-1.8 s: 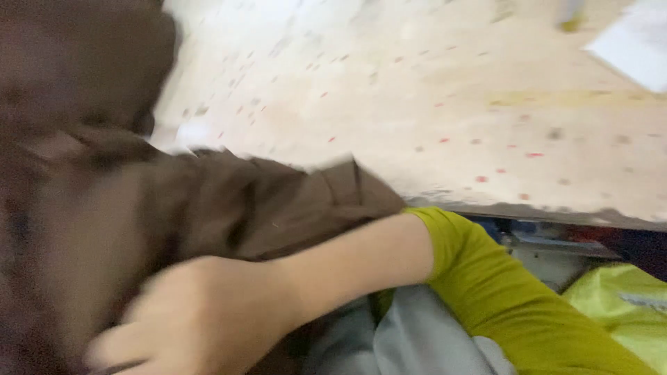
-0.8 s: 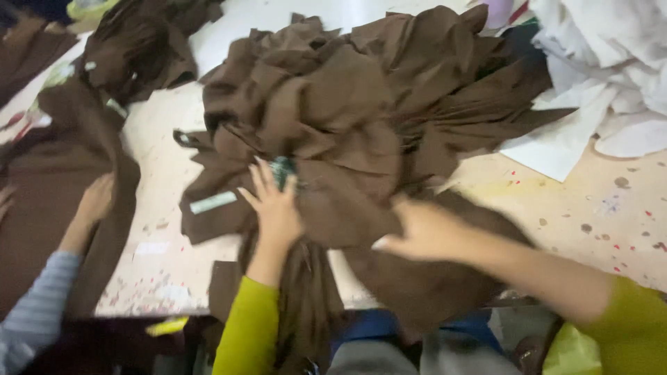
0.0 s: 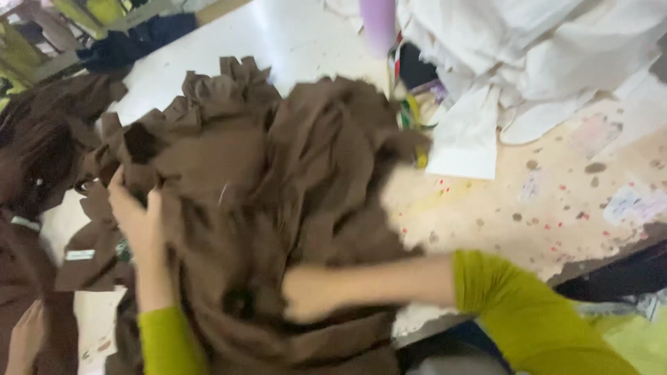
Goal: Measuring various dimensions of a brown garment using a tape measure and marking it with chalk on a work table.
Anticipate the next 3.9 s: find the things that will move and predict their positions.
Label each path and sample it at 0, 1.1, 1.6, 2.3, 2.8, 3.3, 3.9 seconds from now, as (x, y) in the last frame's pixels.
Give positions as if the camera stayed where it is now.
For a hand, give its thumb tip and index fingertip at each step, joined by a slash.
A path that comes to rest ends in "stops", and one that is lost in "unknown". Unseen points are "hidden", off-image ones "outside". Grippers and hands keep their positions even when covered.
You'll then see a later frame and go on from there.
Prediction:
bundle of brown garments: (261, 224) (278, 210) (274, 201) (302, 178) (284, 193) (285, 204) (284, 211)
green patterned fabric tie: (124, 251) (125, 252) (128, 255) (189, 199) (181, 199) (183, 208) (184, 207)
multicolored tape measure: (409, 109) (420, 113) (425, 108) (390, 70) stops
left hand: (153, 187)/(124, 169) (194, 190)/(152, 185) (183, 197)/(168, 189) (250, 143)/(249, 153) (262, 146)/(240, 149) (267, 171)/(245, 159) (272, 168)/(250, 163)
right hand: (292, 302)/(303, 299) (423, 130)/(407, 121) (477, 138)/(478, 136) (446, 146)/(441, 124) (387, 151)/(382, 141) (453, 146)/(466, 138) (458, 112)/(459, 109)

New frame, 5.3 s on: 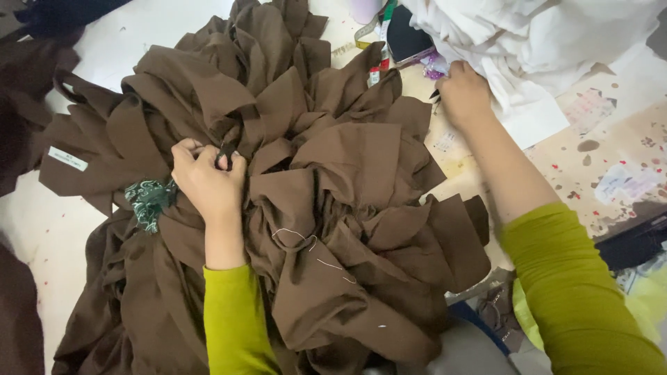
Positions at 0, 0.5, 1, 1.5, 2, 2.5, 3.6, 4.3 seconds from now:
bundle of brown garments: (271, 193) (281, 180) (282, 182) (283, 170) (274, 177) (269, 180) (275, 198) (275, 198)
green patterned fabric tie: (149, 200) (165, 194) (145, 179) (145, 179) (145, 179) (145, 179) (145, 179) (155, 154)
orange-handled thread snips: (436, 96) (436, 96) (436, 96) (436, 96) (436, 96) (436, 96) (436, 96) (408, 118)
multicolored tape measure: (373, 44) (373, 44) (373, 44) (373, 44) (373, 44) (378, 128) (363, 54) (363, 54)
left hand: (229, 156)/(220, 167) (251, 154)/(238, 175) (227, 147)/(202, 117) (428, 166)/(422, 137) (415, 175)/(403, 165) (393, 179)/(374, 163) (397, 176)/(384, 158) (160, 168)/(165, 152)
right hand: (450, 96)/(444, 86) (439, 83)/(438, 88) (440, 87)/(446, 88) (451, 86)/(459, 83) (449, 87)/(450, 88) (386, 141)/(385, 124) (449, 82)/(449, 93) (423, 115)/(421, 106)

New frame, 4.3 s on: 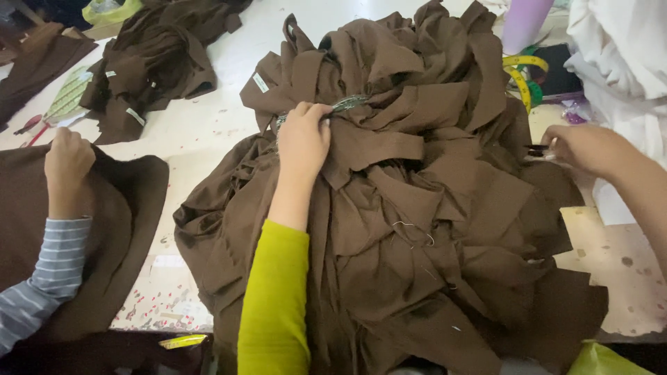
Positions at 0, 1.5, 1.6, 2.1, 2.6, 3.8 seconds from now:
green patterned fabric tie: (313, 111) (301, 137) (300, 137) (299, 138) (298, 140) (264, 167)
orange-handled thread snips: (544, 151) (388, 120) (395, 113) (369, 144) (366, 143) (558, 155)
left hand: (322, 122)/(329, 111) (352, 140)/(345, 147) (351, 138)/(346, 146) (337, 130)/(341, 138) (345, 138)/(344, 149) (324, 240)/(284, 178)
right hand: (553, 155)/(553, 146) (371, 126)/(374, 116) (378, 115)/(371, 115) (365, 134)/(368, 162) (361, 135)/(364, 159) (560, 149)/(542, 173)

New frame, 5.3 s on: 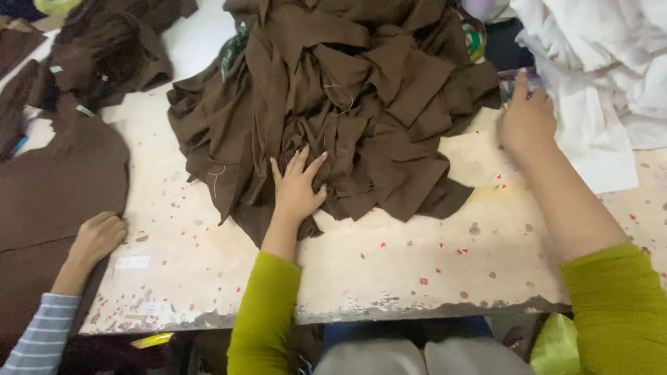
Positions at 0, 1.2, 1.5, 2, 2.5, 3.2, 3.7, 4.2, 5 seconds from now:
bundle of brown garments: (328, 109) (287, 89) (281, 66) (307, 71) (307, 71) (307, 71) (318, 67) (309, 44) (293, 83)
brown collared shirt: hidden (284, 18) (331, 219) (338, 200) (391, 209) (377, 248) (468, 261) (482, 230) (427, 171)
left hand: (324, 187)/(326, 153) (335, 167)/(323, 140) (308, 146)/(243, 139) (311, 209)/(295, 186) (225, 222)/(203, 196) (342, 229)/(333, 228) (356, 158)/(355, 134) (362, 85)/(357, 62) (391, 215)/(355, 151)
right hand: (503, 110)/(524, 71) (275, 64)/(282, 65) (313, 338)/(321, 336) (358, 195)/(364, 174) (484, 74)/(510, 62) (378, 237)/(372, 159) (484, 217)/(477, 215) (484, 212)/(488, 213) (426, 230)/(408, 180)

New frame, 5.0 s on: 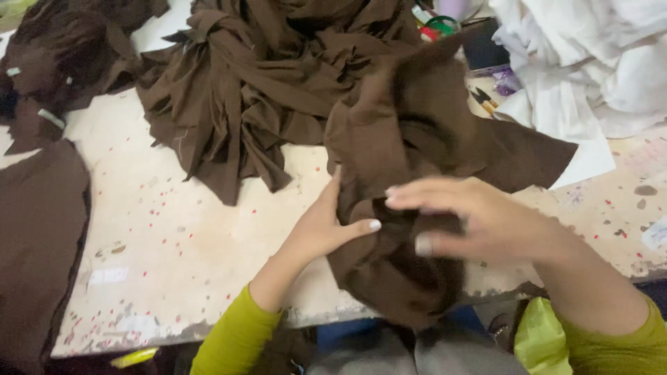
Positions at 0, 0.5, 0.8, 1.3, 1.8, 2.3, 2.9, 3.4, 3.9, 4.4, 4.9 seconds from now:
bundle of brown garments: (266, 73) (266, 73) (266, 73) (266, 73) (266, 73) (266, 73) (266, 73) (266, 73) (302, 41) (315, 23) (262, 115)
brown collared shirt: (417, 177) (326, 249) (333, 248) (391, 275) (385, 252) (391, 267) (372, 278) (417, 228) (407, 240) (410, 236) (399, 239)
left hand: (383, 223)/(342, 158) (230, 193)/(227, 187) (195, 223)/(206, 220) (212, 229)/(203, 252) (286, 231)/(274, 206) (309, 247)/(310, 230) (297, 180)/(312, 169) (286, 123)/(286, 111) (319, 109)/(308, 117) (344, 66)/(336, 73) (335, 180)/(313, 178)
right hand: (420, 237)/(399, 187) (423, 257)/(425, 257) (435, 225)/(452, 191) unknown

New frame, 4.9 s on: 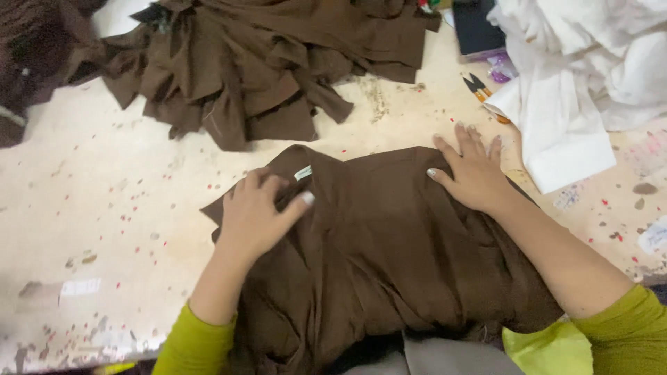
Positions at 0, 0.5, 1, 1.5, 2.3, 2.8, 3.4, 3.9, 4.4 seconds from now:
brown collared shirt: (380, 250) (381, 252) (387, 200) (366, 254) (373, 261) (382, 254) (405, 233) (413, 234) (341, 229)
left hand: (306, 192)/(285, 186) (316, 217)/(304, 213) (219, 79)/(223, 82) (205, 288)/(175, 290) (268, 248)/(277, 227) (291, 318)/(291, 308) (320, 349)/(285, 319) (245, 321)/(252, 303) (106, 179)/(34, 155)
right hand: (431, 164)/(438, 135) (545, 263)/(550, 230) (633, 93)/(643, 71) (403, 215)/(399, 194) (241, 212)/(246, 190) (316, 166)/(324, 153) (429, 87)/(446, 65) (449, 94)/(482, 76) unknown

